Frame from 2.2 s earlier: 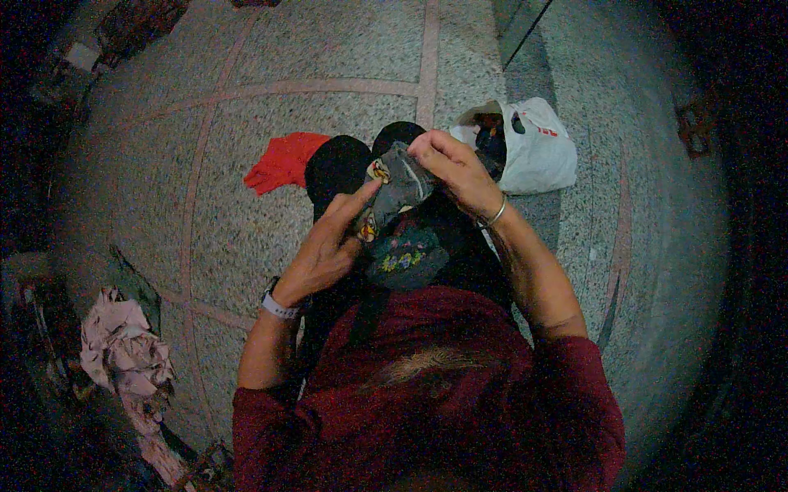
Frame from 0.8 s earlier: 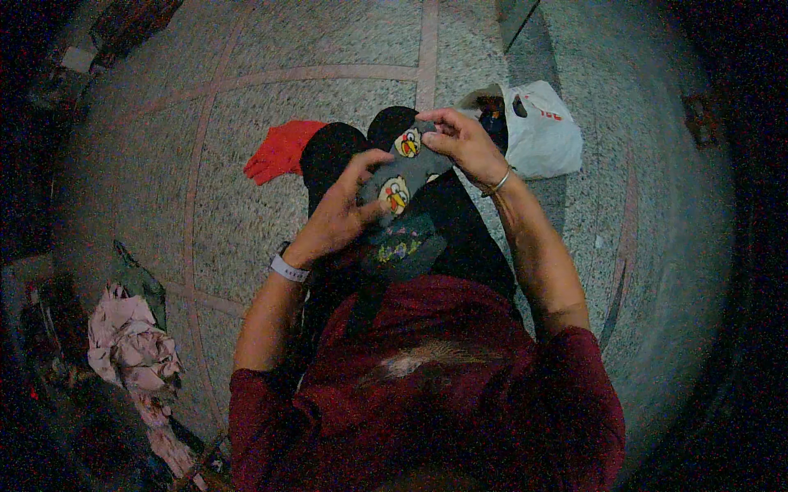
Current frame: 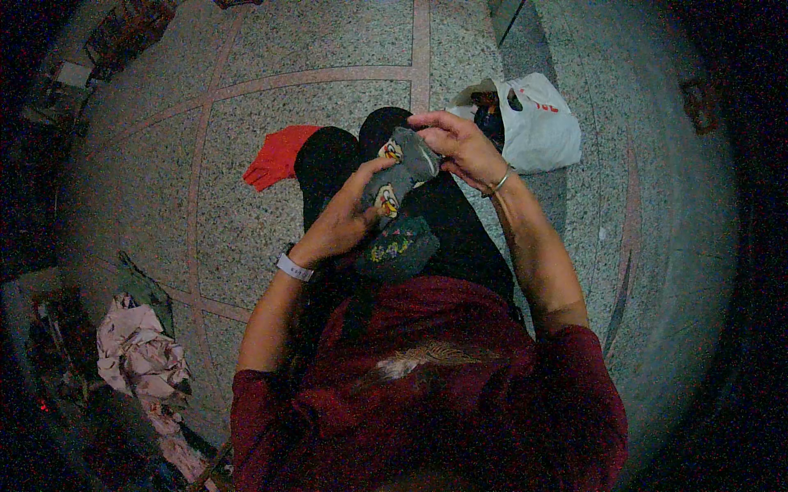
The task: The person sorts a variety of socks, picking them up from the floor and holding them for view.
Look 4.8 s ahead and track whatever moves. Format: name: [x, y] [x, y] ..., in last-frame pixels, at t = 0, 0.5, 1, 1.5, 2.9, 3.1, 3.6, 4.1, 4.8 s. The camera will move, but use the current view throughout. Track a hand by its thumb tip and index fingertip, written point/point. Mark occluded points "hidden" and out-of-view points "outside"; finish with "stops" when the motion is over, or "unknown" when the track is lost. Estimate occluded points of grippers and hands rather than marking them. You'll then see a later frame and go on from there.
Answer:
gray socks with cartoon bird print: [401, 171] [399, 176] [408, 167] [404, 165] [355, 179] [346, 174] [343, 170] [341, 174] [328, 180]
left hand: [395, 212]/[395, 161] [385, 209]/[394, 160] [384, 212]/[398, 157] [385, 209]/[393, 147] [357, 202]/[346, 167] [343, 198]/[330, 169] [346, 198]/[337, 160] [342, 199]/[333, 162] [323, 197]/[321, 171]
right hand: [423, 145]/[411, 123] [410, 153]/[392, 136] [425, 123]/[416, 112] [408, 148]/[411, 117] [371, 193]/[362, 169] [367, 201]/[355, 177] [362, 204]/[351, 183] [369, 202]/[353, 188] [362, 209]/[342, 195]

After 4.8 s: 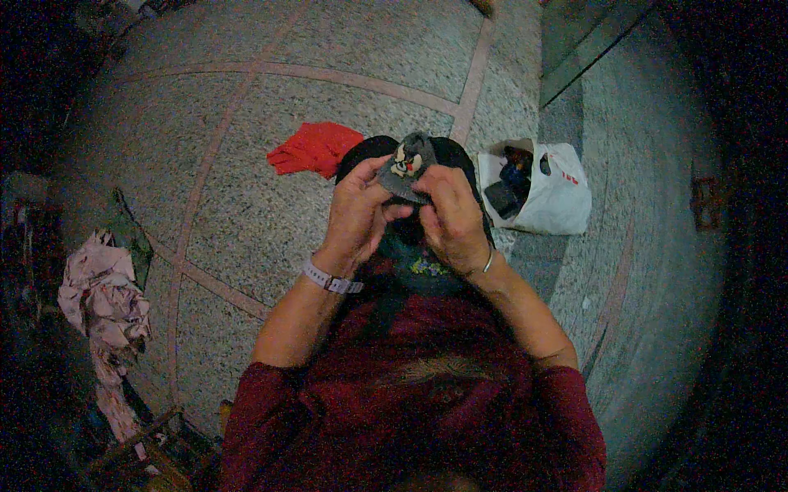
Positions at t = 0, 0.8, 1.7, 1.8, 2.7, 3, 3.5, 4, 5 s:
gray socks with cartoon bird print: [408, 167] [406, 177] [412, 191] [409, 181] [420, 189] [415, 178] [450, 172] [449, 166] [439, 158]
left hand: [399, 182]/[399, 159] [382, 175]/[396, 161] [409, 203]/[407, 167] [386, 182]/[401, 158] [415, 196]/[413, 165] [407, 179]/[404, 155] [439, 175]/[423, 144] [439, 163]/[431, 156] [410, 143]/[410, 144]
right hand: [430, 205]/[421, 184] [436, 167]/[436, 165] [404, 207]/[396, 185] [395, 219]/[388, 195] [436, 216]/[445, 194] [438, 208]/[450, 184] [463, 202]/[476, 163] [458, 193]/[461, 165] [429, 171]/[425, 154]

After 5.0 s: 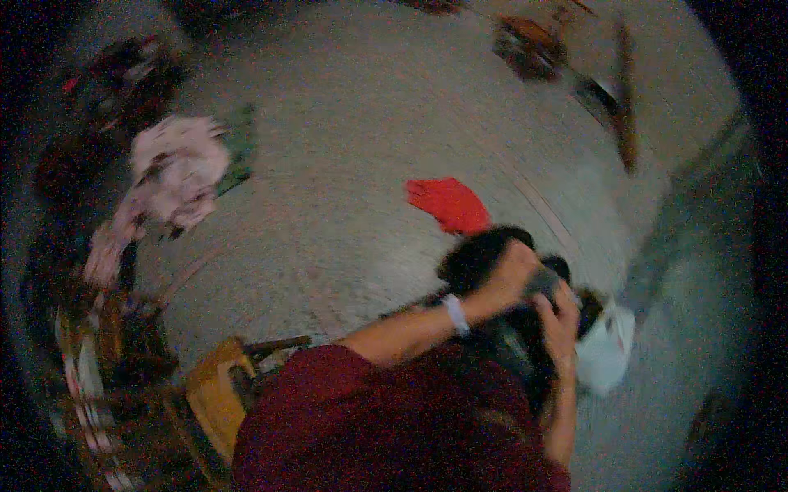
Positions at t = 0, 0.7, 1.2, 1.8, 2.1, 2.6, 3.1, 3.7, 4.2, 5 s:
gray socks with cartoon bird print: [542, 285] [524, 263] [508, 309] [514, 301] [510, 316] [503, 322] [550, 296] [571, 307] [575, 285] [575, 285]
dark gray sock with yellow print: [507, 367] [507, 367] [507, 367] [507, 367] [507, 367] [507, 367] [507, 367] [507, 367] [507, 367] [545, 319]
dark teal sock with pink print: [458, 331] [458, 331] [458, 331] [458, 331] [458, 331] [458, 331] [458, 331] hidden hidden [451, 298]
left hand: [526, 262]/[524, 262] [507, 243]/[506, 235] [494, 315]/[494, 289] [510, 309]/[510, 270] [501, 318]/[500, 307] [489, 330]/[492, 318] [503, 288]/[506, 276] [440, 264]/[440, 262] [453, 268]/[452, 264] [432, 265]/[426, 267]
right hand: [534, 293]/[536, 278] [522, 288]/[528, 264] [521, 322]/[518, 299] [514, 304]/[520, 286] [519, 303]/[525, 293] [503, 318]/[521, 298] [547, 303]/[544, 291] [563, 316]/[558, 314] [548, 320]/[540, 315] [551, 310]/[544, 305]

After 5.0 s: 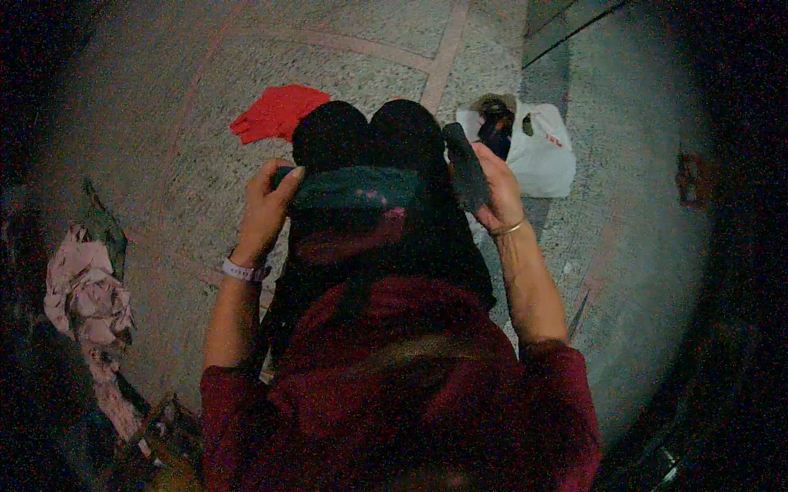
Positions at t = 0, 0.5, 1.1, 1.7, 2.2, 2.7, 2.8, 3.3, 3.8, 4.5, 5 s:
dark gray sock with yellow print: [467, 170] [428, 169] [391, 160] [381, 171] [373, 148] [373, 157] [364, 161] [376, 166] stops
dark teal sock with pink print: [353, 188] [374, 193] [374, 193] [374, 193] [374, 193] [374, 193] [374, 193] hidden hidden hidden hidden
maroon sock: [352, 240] [352, 240] [352, 240] [352, 240] [352, 240] [352, 240] [352, 240] [389, 219] [370, 185] [368, 177] [395, 189]
left hand: [300, 173]/[297, 178] [340, 187]/[323, 158] [331, 168]/[327, 172] [324, 179]/[319, 178] [292, 144]/[291, 150] [307, 152]/[302, 159] [302, 152]/[300, 157] [374, 215]/[373, 201] [311, 168]/[321, 169] [286, 150]/[300, 153] [313, 196]/[318, 189]
right hand: [472, 153]/[460, 151] [429, 182]/[439, 146] [453, 155]/[455, 131] [463, 131]/[462, 122] [456, 120]/[455, 114] [447, 151]/[440, 132] [429, 183]/[416, 166] [413, 215]/[409, 210] [438, 197]/[426, 165] [459, 153]/[456, 136] [497, 166]/[491, 152]

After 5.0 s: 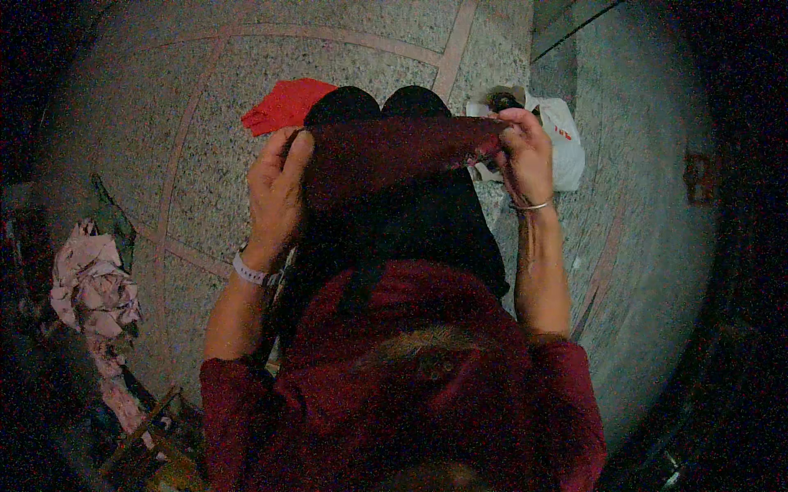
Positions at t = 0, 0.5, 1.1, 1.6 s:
maroon sock: [396, 153] [427, 185] [362, 135] [361, 125]
left hand: [313, 137]/[320, 137] [357, 162]/[362, 161] [281, 109]/[280, 101] [319, 124]/[317, 59]
right hand: [496, 132]/[490, 118] [501, 134]/[496, 132] [441, 108]/[430, 87] [355, 99]/[345, 64]

